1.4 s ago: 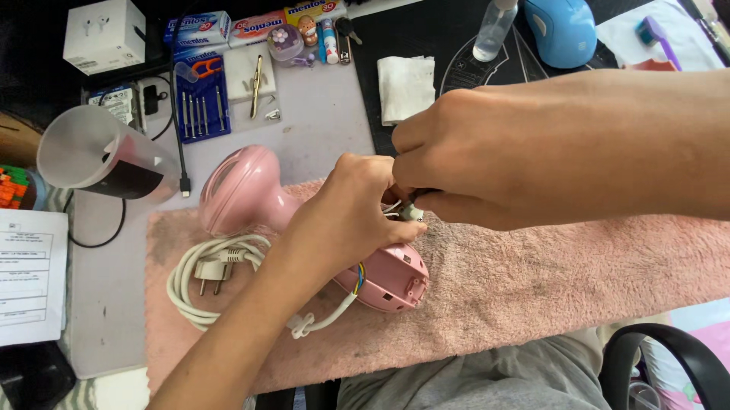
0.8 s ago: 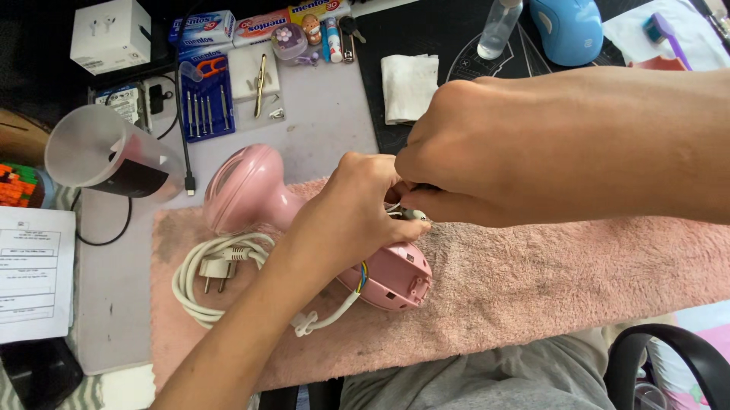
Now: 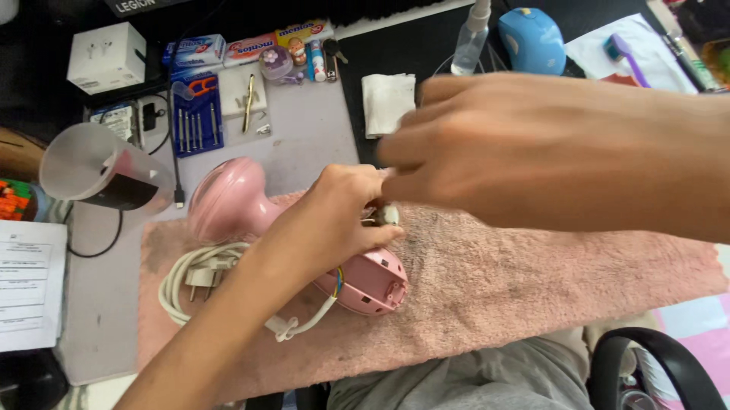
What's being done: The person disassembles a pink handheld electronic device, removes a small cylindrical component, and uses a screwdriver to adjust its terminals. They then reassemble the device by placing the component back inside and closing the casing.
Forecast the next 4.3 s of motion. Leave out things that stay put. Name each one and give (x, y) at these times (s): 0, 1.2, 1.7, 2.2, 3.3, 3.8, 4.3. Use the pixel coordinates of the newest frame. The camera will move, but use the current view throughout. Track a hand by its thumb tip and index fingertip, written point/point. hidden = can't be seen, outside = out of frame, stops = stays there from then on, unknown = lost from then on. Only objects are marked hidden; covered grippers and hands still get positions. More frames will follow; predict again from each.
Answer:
yellow cylindrical solenoid pump: (387, 215) (407, 221) (410, 223) (403, 219) (411, 211) stops
white pump cap with tube: hidden (392, 213) (396, 217) (374, 199) (472, 88) (476, 98) (528, 146)
left hand: (397, 230)/(380, 213) (393, 227)/(412, 201) (394, 230)/(410, 203) (391, 216)/(394, 184) (468, 107)/(460, 74) (474, 123)/(468, 89) (508, 166)/(539, 125)
right hand: (463, 174)/(465, 205) (395, 235)/(395, 204) (401, 236)/(398, 210) (394, 237)/(395, 205) (457, 231)/(452, 212) (454, 243)/(445, 224) (449, 262)/(441, 243)

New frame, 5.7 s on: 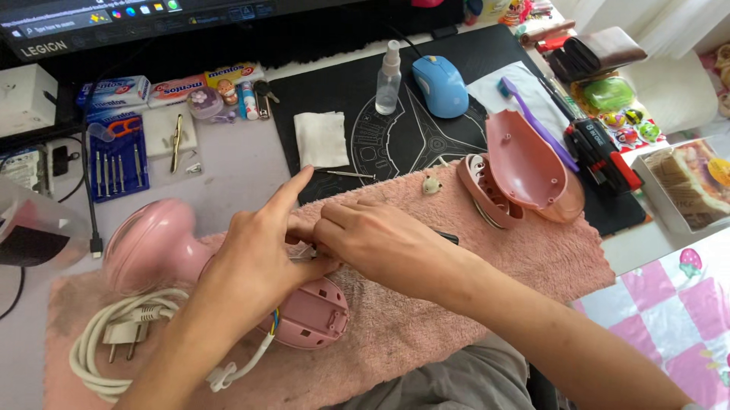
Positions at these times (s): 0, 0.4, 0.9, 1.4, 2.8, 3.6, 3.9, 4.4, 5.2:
yellow cylindrical solenoid pump: hidden (335, 251) (335, 251) hidden (326, 260) (323, 263) (322, 268) (312, 278) (296, 277)
left hand: (322, 270)/(313, 167) (337, 266)/(320, 171) (334, 266)/(332, 201) (373, 281)/(368, 218) (365, 408)/(353, 405) (226, 348)/(222, 349) (258, 324)/(257, 275) (308, 302)/(305, 261) (264, 299)/(276, 257)
right hand: (336, 250)/(330, 246) (350, 246)/(349, 245) (441, 199)/(446, 205) (448, 201)/(441, 193) (387, 246)/(380, 233) (331, 282)/(308, 242) (327, 296)/(309, 239) (315, 298)/(304, 259) (302, 304)/(303, 244)

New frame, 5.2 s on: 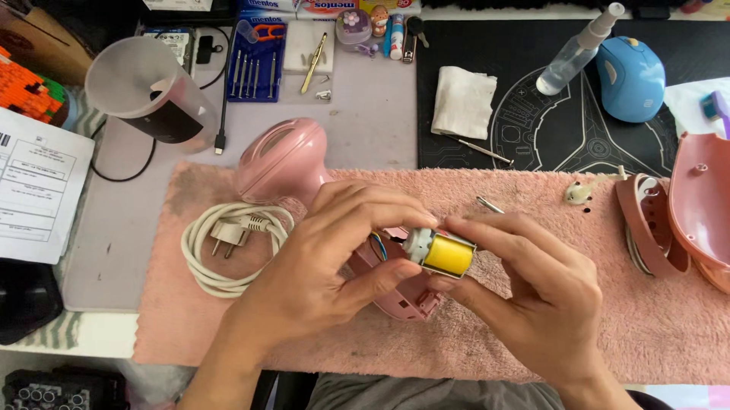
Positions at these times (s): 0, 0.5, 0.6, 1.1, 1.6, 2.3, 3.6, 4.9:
yellow cylindrical solenoid pump: (441, 253) (435, 255) (433, 255) (433, 231) (424, 231) (422, 228) (434, 234) (448, 238)
left hand: (416, 268)/(431, 224) (415, 259)/(427, 231) (412, 258)/(425, 233) (429, 252)/(429, 206) (428, 243)/(431, 203) (429, 238)/(433, 190) (419, 240)/(434, 202) (426, 240)/(429, 206)
right hand: (430, 282)/(455, 218) (426, 280)/(435, 230) (426, 282)/(430, 236) (448, 244)/(431, 208) (437, 237)/(418, 207) (433, 248)/(422, 206) (461, 237)/(434, 208) (488, 225)/(435, 223)

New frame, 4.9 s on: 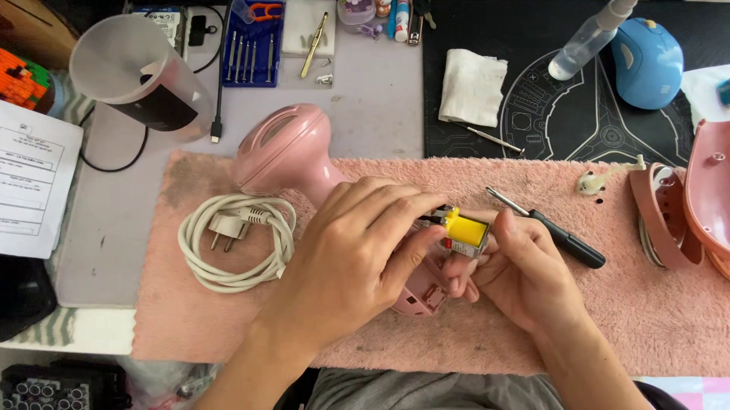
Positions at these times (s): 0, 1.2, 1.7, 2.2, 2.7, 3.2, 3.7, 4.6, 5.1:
yellow cylindrical solenoid pump: (463, 231) (447, 257) (434, 271) (421, 276) (416, 278) (414, 281) (414, 281) (420, 278) (434, 265)
left hand: (445, 235)/(446, 197) (440, 266)/(463, 210) (401, 269)/(438, 228) (392, 281)/(432, 244) (400, 289)/(431, 251) (402, 298)/(426, 262) (397, 300)/(421, 262) (417, 301)/(420, 261) (442, 296)/(429, 248)
right hand: (504, 217)/(447, 215) (476, 264)/(437, 260) (455, 284)/(417, 272) (442, 287)/(417, 286) (441, 289)/(428, 304) (440, 290)/(423, 299) (441, 291)/(423, 298) (440, 290)/(430, 309) (459, 286)/(451, 317)

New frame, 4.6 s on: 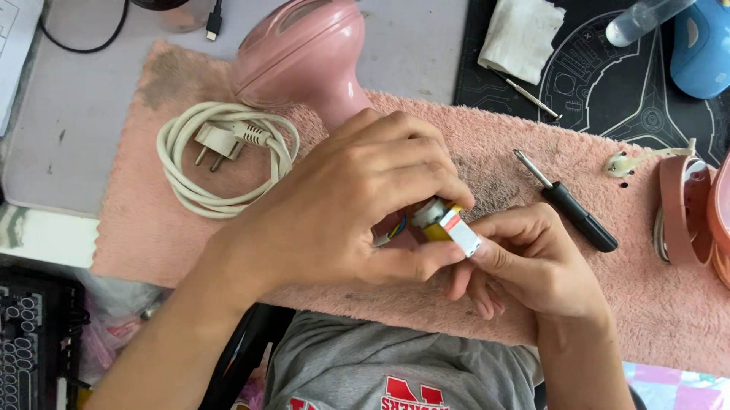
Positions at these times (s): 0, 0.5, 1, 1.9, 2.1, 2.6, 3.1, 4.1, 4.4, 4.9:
yellow cylindrical solenoid pump: (449, 228) (470, 216) (470, 215) (464, 235) (462, 237) (459, 240) (462, 234) (498, 212) (503, 199) (506, 196)
thin silver precision screwdriver: (533, 98) (533, 98) (533, 98) (533, 98) (533, 98) (533, 98) (533, 98) (545, 96) (553, 115) (604, 242)
left hand: (453, 250)/(463, 206) (489, 248)/(472, 194) (490, 249)/(465, 192) (480, 281)/(480, 212) (483, 278)/(478, 218) (478, 271)/(478, 225) (480, 263)/(494, 216) (541, 248)/(543, 172) (545, 229)/(517, 178) (548, 219)/(536, 172)
right hand: (464, 246)/(444, 265) (490, 244)/(469, 276) (489, 241)/(469, 273) (482, 249)/(456, 258) (479, 251)/(453, 249) (478, 249)/(449, 249) (478, 236)/(450, 226) (549, 95)/(557, 77) (574, 119)/(575, 119) (603, 235)/(587, 223)

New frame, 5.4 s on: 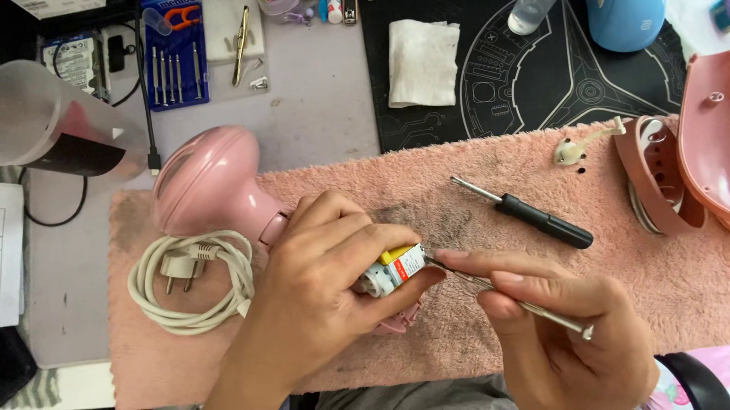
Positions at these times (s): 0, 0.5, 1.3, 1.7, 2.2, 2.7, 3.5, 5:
yellow cylindrical solenoid pump: (395, 269) (385, 267) (383, 272) (384, 271) (383, 273) (384, 272) (386, 291) (386, 285)
thin silver precision screwdriver: (511, 298) (471, 309) (478, 297) (488, 282) (478, 304) (467, 338) (528, 308) (444, 394)
left hand: (442, 275)/(416, 243) (422, 277)/(399, 240) (410, 288)/(402, 239) (406, 279)/(405, 236) (407, 286)/(404, 235) (403, 284)/(405, 237) (419, 310)/(414, 258) (414, 285)/(397, 252)
right hand: (493, 296)/(508, 290) (461, 301)/(479, 295) (457, 278)/(438, 276) (470, 273)/(450, 267) (450, 283)/(431, 279) (439, 306)/(419, 293) (501, 290)/(471, 279) (409, 356)/(394, 336)

